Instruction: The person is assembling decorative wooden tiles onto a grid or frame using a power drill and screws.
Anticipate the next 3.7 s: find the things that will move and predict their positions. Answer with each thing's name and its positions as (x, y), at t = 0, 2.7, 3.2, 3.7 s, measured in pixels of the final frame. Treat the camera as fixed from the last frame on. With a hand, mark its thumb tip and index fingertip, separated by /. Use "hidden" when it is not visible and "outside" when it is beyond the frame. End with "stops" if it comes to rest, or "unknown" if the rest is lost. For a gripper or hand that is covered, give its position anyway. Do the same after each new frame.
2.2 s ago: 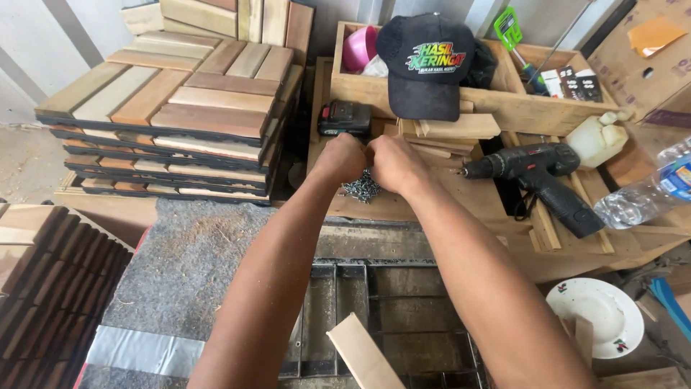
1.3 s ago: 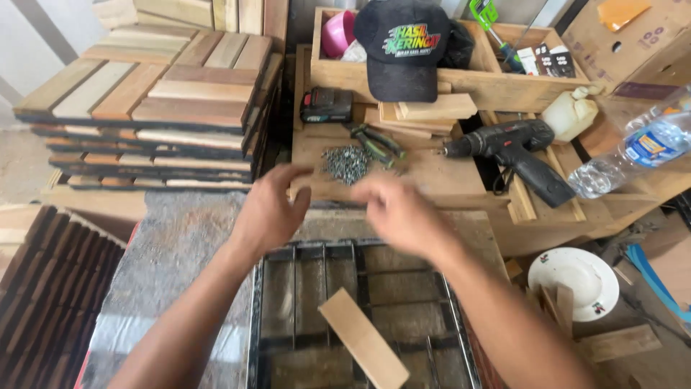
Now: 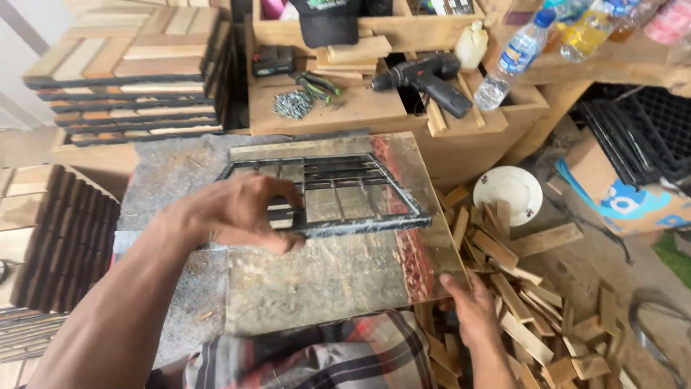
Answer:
black metal grid frame: (318, 194) hidden hidden (326, 276)
grey felt mat with tape strip: (178, 205) (252, 237) (202, 56) (93, 74)
dusty transparent sheet: (340, 254) hidden hidden (286, 260)
left hand: (294, 246)/(296, 228) (292, 287)/(287, 285) (65, 1)/(97, 16) outside

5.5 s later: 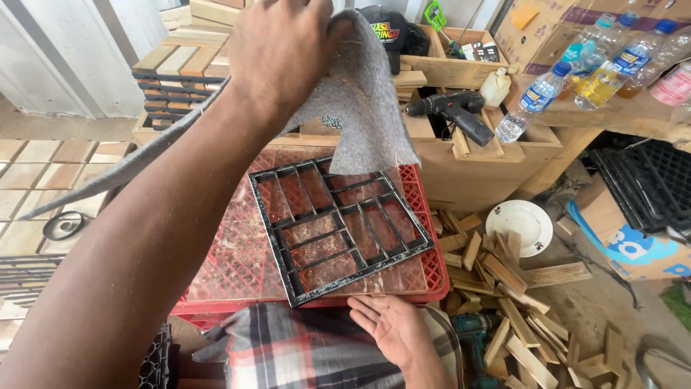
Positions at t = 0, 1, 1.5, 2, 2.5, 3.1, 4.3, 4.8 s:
black metal grid frame: (339, 225) (343, 229) (446, 257) hidden hidden (330, 203) (330, 212) (323, 217)
grey felt mat with tape strip: (329, 97) (357, 147) (292, 195) (285, 227) (286, 234) (287, 240) (294, 239) (294, 229)
dusty transparent sheet: (308, 232) (300, 244) hidden hidden hidden hidden hidden hidden
left hand: (351, 22)/(322, 10) (367, 95)/(333, 93) (365, 229)/(348, 243) (354, 302)/(332, 307) (372, 295)/(381, 286) (376, 296)/(375, 297) (268, 283)/(261, 267) (262, 286)/(251, 275)
right hand: (374, 299)/(372, 297) (364, 303)/(352, 257) (471, 272)/(433, 263) unknown

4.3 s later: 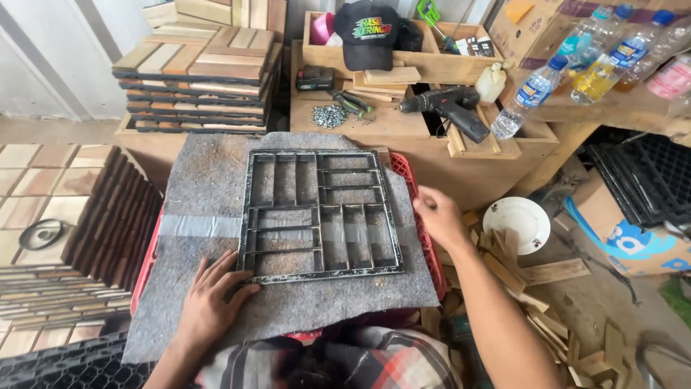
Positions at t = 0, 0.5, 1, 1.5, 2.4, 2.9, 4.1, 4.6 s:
black metal grid frame: (321, 214) (313, 220) (318, 222) (310, 220) (329, 207) (332, 199) (343, 200) (340, 200)
grey felt mat with tape strip: (283, 243) (284, 233) (288, 227) (285, 228) stops
left hand: (256, 291)/(248, 274) (250, 294)/(238, 283) (248, 300)/(238, 285) (241, 301)/(237, 291) (266, 282)/(257, 272) (279, 284)/(257, 242) (298, 268)/(267, 226) (295, 270)/(272, 228)
right hand: (412, 205)/(415, 191) (381, 167)/(388, 170) (393, 159)/(396, 152) (385, 151)/(388, 140) (376, 183)/(380, 171) (389, 193)/(403, 174) (417, 246)/(422, 245) (415, 228)/(417, 215)

